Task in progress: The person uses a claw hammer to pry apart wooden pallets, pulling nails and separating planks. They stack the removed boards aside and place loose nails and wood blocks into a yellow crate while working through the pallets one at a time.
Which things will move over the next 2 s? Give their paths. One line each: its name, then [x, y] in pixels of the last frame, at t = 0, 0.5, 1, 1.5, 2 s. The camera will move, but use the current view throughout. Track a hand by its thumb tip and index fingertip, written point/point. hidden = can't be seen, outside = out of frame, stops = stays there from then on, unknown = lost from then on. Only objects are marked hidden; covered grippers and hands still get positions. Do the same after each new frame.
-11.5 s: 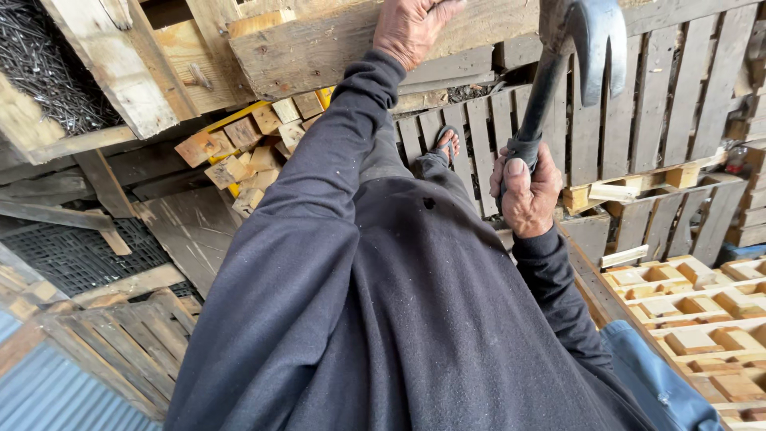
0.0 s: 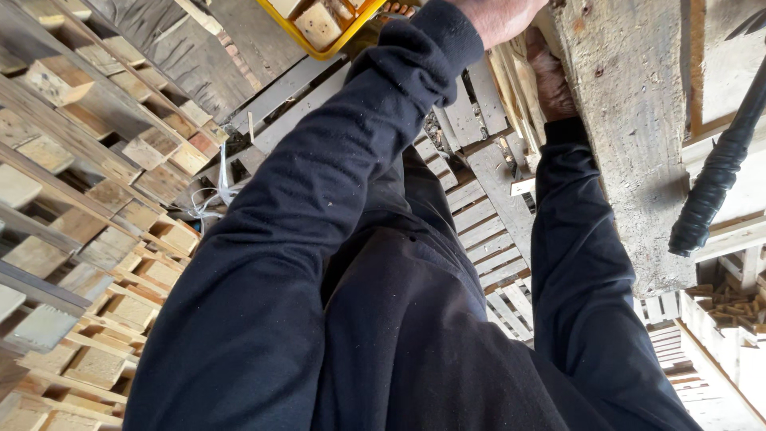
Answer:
claw hammer with black grip: [730, 146] [730, 146] [730, 146] [730, 146] [686, 131]
small bunch of nails: hidden hidden outside [469, 67] hidden
right hand: [531, 42]/[551, 12] [523, 43]/[544, 8] [500, 53]/[536, 14] [734, 206]/outside [659, 148]/[684, 153]

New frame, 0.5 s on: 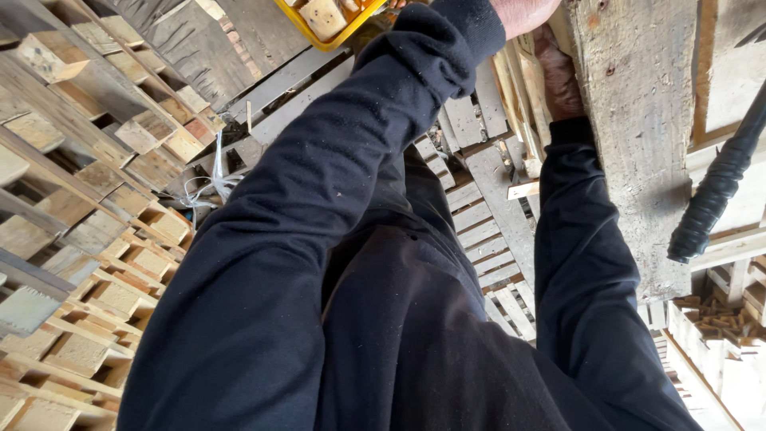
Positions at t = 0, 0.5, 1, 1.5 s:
claw hammer with black grip: [733, 156] [733, 156] [733, 156] [687, 141]
small bunch of nails: hidden outside [481, 63] hidden
right hand: [532, 46]/[554, 12] [509, 54]/[547, 17] [734, 215]/outside [660, 157]/[683, 164]

